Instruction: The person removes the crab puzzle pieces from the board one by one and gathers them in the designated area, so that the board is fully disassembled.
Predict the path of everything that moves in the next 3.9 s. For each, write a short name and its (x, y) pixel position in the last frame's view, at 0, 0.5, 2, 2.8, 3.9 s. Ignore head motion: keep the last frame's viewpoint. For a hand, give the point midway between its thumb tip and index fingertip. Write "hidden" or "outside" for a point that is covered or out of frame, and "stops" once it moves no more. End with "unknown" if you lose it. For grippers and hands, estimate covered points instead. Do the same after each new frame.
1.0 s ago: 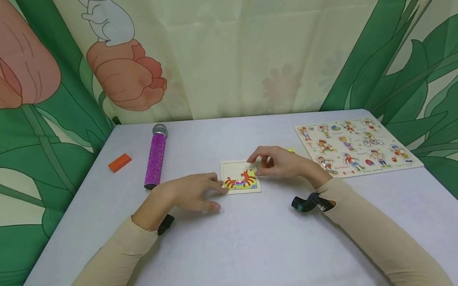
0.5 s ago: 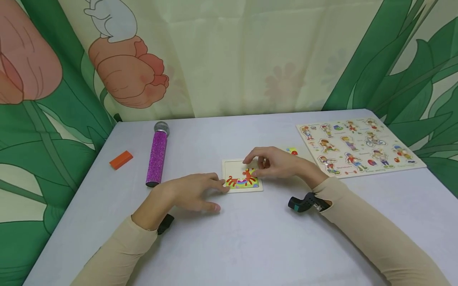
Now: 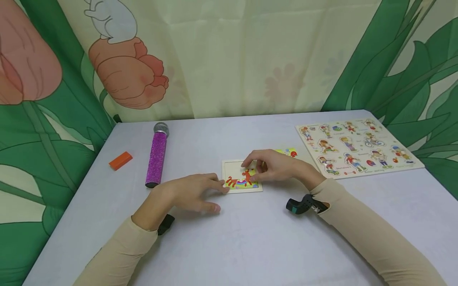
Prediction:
jigsaw piece with orange crab arm: (250, 174) (250, 174) (251, 171) (253, 169) (278, 159)
left hand: (226, 203) (229, 190) unknown
right hand: (249, 175) (248, 179) (251, 175) (252, 173) (276, 162)

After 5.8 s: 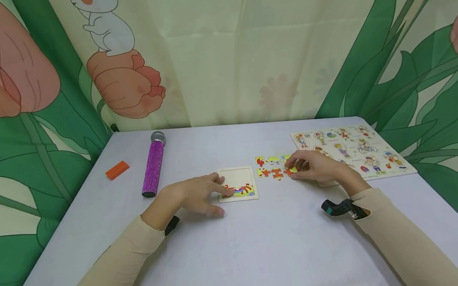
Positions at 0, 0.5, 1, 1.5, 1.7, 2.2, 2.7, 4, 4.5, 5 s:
left hand: (231, 205) (231, 205) (228, 195) (229, 190) (229, 190) (228, 185) stops
right hand: (292, 172) (293, 171) (289, 171) (276, 171) (271, 172) (256, 176) (244, 185) (231, 194) (233, 192) (233, 190)

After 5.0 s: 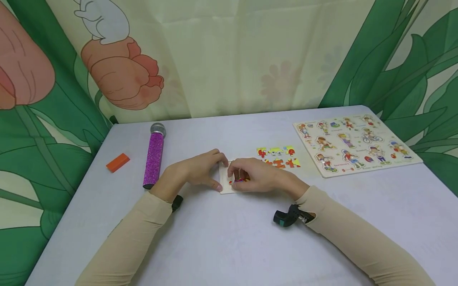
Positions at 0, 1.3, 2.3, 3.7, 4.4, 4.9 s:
corner jigsaw piece with crab legs on yellow: (233, 180) (233, 179) (234, 178) (251, 170) (260, 167) (269, 171)
right hand: (234, 183) (232, 184) (233, 184) (248, 172) (259, 171) (269, 174)

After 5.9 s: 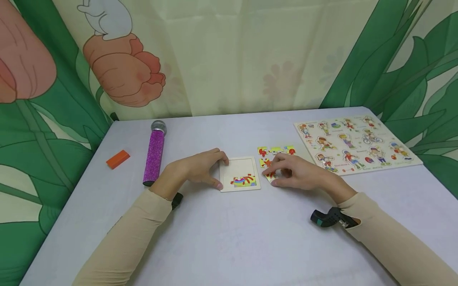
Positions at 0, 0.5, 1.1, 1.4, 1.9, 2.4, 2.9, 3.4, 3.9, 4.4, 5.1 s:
right hand: (271, 180) (270, 180) (268, 178) (265, 177) (255, 179) (244, 182) (238, 186) (238, 188) (239, 185) (239, 182) (239, 176)

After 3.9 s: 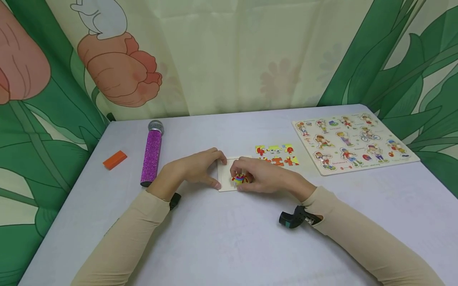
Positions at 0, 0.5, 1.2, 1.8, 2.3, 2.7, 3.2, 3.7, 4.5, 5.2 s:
jigsaw piece with rainbow stripes: (238, 179) (238, 178) (238, 173) (239, 174) (246, 174) (256, 172) (272, 168) (279, 170) (283, 175) (283, 176)
right hand: (238, 184) (237, 181) (237, 176) (238, 179) (246, 178) (257, 176) (271, 172) (280, 172) (284, 177) (285, 178)

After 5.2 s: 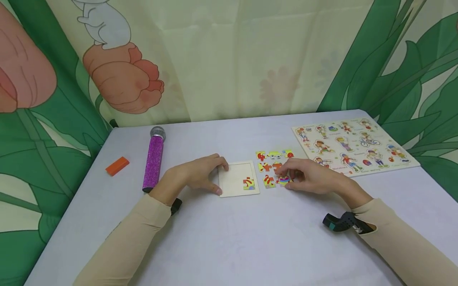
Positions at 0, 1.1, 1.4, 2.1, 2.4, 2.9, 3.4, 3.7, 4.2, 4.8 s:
corner jigsaw piece with crab legs and blue patch: (248, 184) (248, 184) (248, 184) (249, 184) (249, 185) (247, 185) (253, 183) (259, 182) (273, 176) (289, 176)
right hand: (285, 182) (264, 181) (258, 183) (252, 187) (248, 191) (247, 192) (253, 189) (259, 187) (272, 181) (289, 179)

